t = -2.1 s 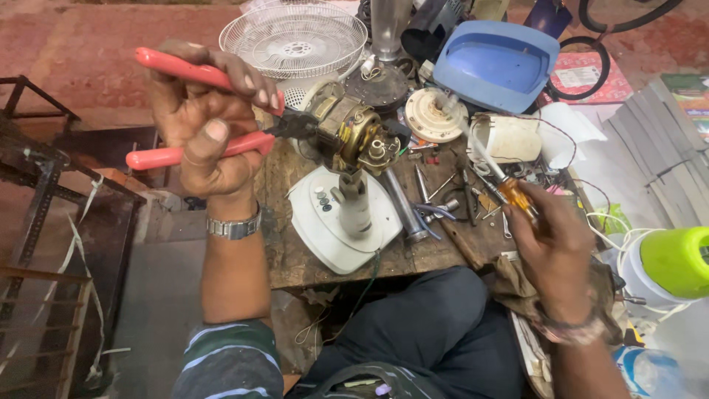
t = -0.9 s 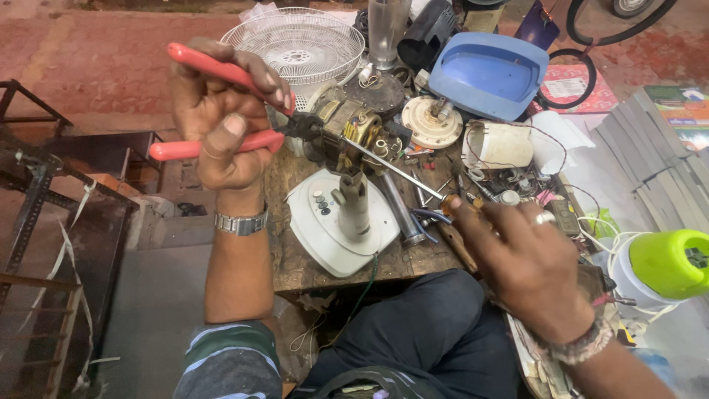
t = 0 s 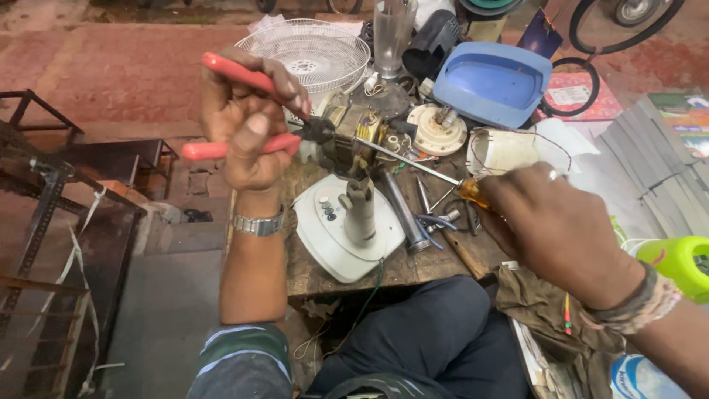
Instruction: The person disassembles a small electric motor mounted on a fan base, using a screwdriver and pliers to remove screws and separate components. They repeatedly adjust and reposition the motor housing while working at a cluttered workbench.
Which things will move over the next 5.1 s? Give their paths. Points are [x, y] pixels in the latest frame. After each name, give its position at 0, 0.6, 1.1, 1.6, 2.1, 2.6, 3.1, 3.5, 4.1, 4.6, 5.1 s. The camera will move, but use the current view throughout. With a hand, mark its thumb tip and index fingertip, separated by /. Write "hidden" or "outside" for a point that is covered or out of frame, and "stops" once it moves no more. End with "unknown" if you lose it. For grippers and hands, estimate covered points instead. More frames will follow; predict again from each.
red-handled pliers: [273, 115] [273, 115] [270, 111] [270, 108] [266, 109] [264, 109] [265, 109] [267, 111] [266, 109] [265, 110] [200, 123]
orange-handled screwdriver: [449, 180] [452, 176] [445, 173] [446, 170] [445, 170] [442, 169] [442, 173] [438, 174] [441, 172] [443, 170] [495, 201]
left hand: [261, 121]/[253, 63] [261, 116]/[256, 64] [254, 110]/[249, 59] [256, 105]/[253, 56] [253, 104]/[249, 56] [249, 106]/[245, 58] [253, 108]/[247, 57] [255, 111]/[247, 61] [254, 107]/[247, 54] [253, 108]/[245, 55] [150, 89]/[164, 58]
right hand: [491, 215]/[490, 186] [483, 194]/[486, 169] [477, 187]/[479, 188] [469, 196]/[487, 165] [472, 194]/[490, 170] [478, 185]/[475, 181] [472, 197]/[478, 186] [469, 187]/[478, 195] [462, 198]/[493, 162] [462, 189]/[459, 171] [499, 220]/[503, 206]

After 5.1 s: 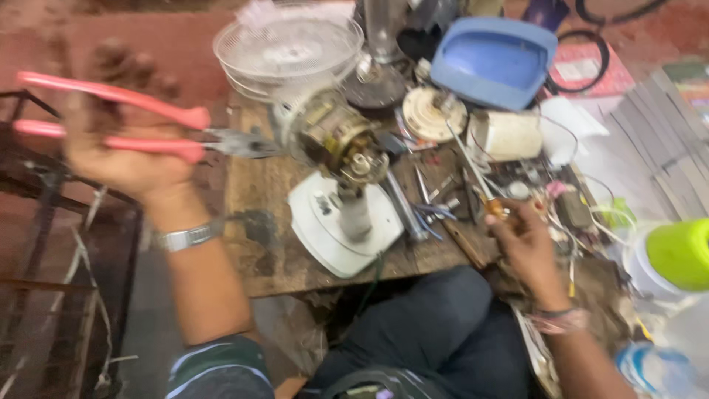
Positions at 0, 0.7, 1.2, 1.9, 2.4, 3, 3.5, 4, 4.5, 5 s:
red-handled pliers: [161, 129] [302, 260] [304, 258] [292, 263] stops
orange-handled screwdriver: [487, 195] [406, 228] [404, 226] [402, 244] stops
fan motor on white stand: [336, 135] [336, 135] [336, 135] [336, 135] [336, 135] [339, 145] [340, 144] [344, 146] [349, 143] [338, 138]
small thin metal screw: hidden hidden hidden hidden [452, 190] [354, 181] [357, 176] [354, 177] [360, 172] hidden
left hand: [74, 103]/[92, 65] [320, 271]/[327, 248] [329, 295]/[328, 246] [328, 238]/[295, 204] [350, 121]/[353, 85] [354, 103]/[329, 105] [356, 104]/[332, 104] [358, 105]/[332, 107] [362, 103]/[337, 105] [353, 103]/[330, 100]
right hand: [488, 219]/[494, 202] [412, 254]/[421, 230] [410, 257]/[415, 245] [496, 200]/[497, 202] [462, 188]/[463, 181] [366, 188]/[369, 181] [368, 179]/[371, 174] [358, 186]/[360, 176] [362, 180]/[365, 174] [418, 208]/[422, 199]

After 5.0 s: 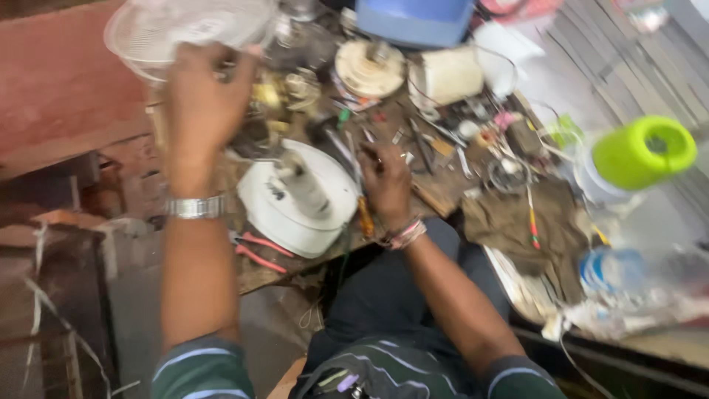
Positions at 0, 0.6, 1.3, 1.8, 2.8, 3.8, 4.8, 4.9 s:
orange-handled screwdriver: [361, 199] [361, 199] [361, 199] [361, 199] [361, 199] [361, 199] [410, 193] [400, 193]
left hand: [255, 53]/[231, 57] [240, 66]/[203, 33] [256, 130]/[254, 124] [234, 131]/[240, 123] [239, 149]/[227, 142] [265, 156]/[237, 141] [276, 153]/[252, 142] [276, 152]/[252, 140]
right hand: [364, 159]/[366, 148] [452, 165]/[453, 160] [270, 132]/[273, 120] [271, 140]/[246, 130] [266, 149]/[227, 96] [270, 149]/[221, 92] [433, 223]/[435, 197] [425, 221]/[427, 192]

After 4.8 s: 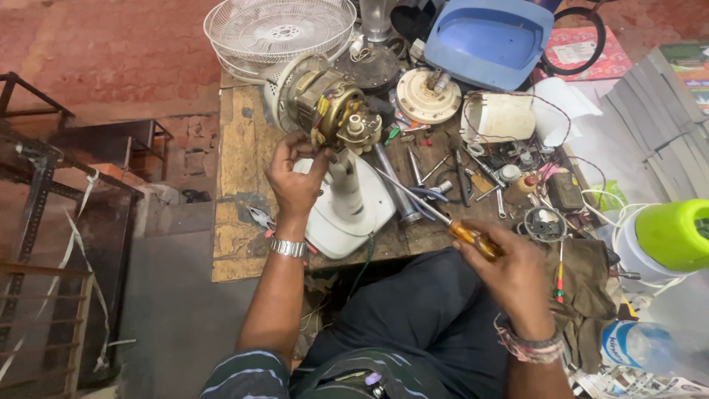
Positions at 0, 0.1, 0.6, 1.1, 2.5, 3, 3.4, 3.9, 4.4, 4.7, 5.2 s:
orange-handled screwdriver: [441, 217] [433, 214] [410, 198] [413, 193] [396, 175] [398, 161] [396, 166] [398, 172] [405, 161] stops
fan motor on white stand: [325, 105] [326, 104] [327, 107] [327, 105] [310, 97] [308, 95] [308, 95] [312, 98] [315, 96] stops
left hand: [326, 151]/[307, 135] [326, 149]/[307, 134] [324, 149]/[309, 136] [323, 150]/[309, 135] [310, 140]/[296, 129] [309, 138]/[294, 127] [311, 139]/[295, 127] stops
right hand: [459, 249]/[466, 224] [454, 244]/[462, 217] [427, 228]/[436, 203] [430, 214]/[432, 201] [414, 205]/[428, 185] [421, 181]/[443, 178] [421, 183]/[442, 175] [415, 196]/[430, 185] [425, 187]/[444, 167] [418, 198]/[437, 167] [430, 179]/[443, 160]

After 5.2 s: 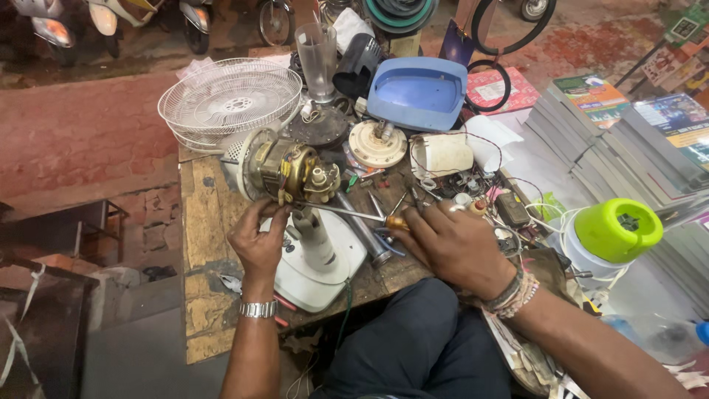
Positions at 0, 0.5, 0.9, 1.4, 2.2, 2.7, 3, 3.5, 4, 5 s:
orange-handled screwdriver: [374, 217] [376, 231] [375, 233] [365, 228] [377, 238] [400, 282] [398, 283] [404, 279] [441, 232] [436, 224]
wooden-handled hammer: hidden hidden hidden hidden hidden [424, 262] [424, 262] [424, 262] [424, 262] [424, 160]
left hand: [285, 208]/[272, 199] [250, 144]/[230, 119] [279, 140]/[275, 135] [271, 135]/[259, 126] [274, 138]/[260, 133] [232, 190]/[232, 191] [232, 203]/[228, 200] [221, 196]/[231, 220] [219, 199]/[225, 205] [223, 187]/[231, 197]
right hand: [399, 231]/[407, 212] [398, 255]/[394, 227] [390, 241]/[384, 238] [391, 254]/[380, 222] [394, 254]/[390, 235] [405, 301]/[400, 289] [402, 301]/[395, 292] [409, 292]/[404, 287] [448, 254]/[448, 240] [438, 187]/[442, 161]

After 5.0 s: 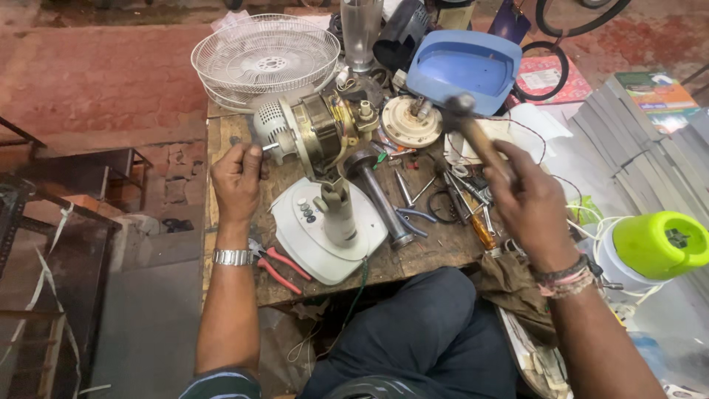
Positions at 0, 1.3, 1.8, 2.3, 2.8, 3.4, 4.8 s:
wooden-handled hammer: [481, 142] [391, 121] [328, 26] [311, 18] [441, 198] [435, 235] [452, 247]
fan motor on white stand: [321, 131] [318, 128] [311, 128] [312, 129] [308, 125] [310, 137] [316, 167]
left hand: [257, 147]/[264, 159] [263, 142]/[269, 162] [261, 140]/[259, 156] [251, 137]/[257, 154] [254, 144]/[258, 146] [301, 135]/[274, 117] [307, 120]/[323, 110]
right hand: [489, 174]/[498, 146] [418, 163]/[420, 125] [349, 52]/[344, 17] [331, 38]/[325, 7] [443, 223]/[450, 207] [439, 254]/[443, 241] [453, 252]/[460, 243]

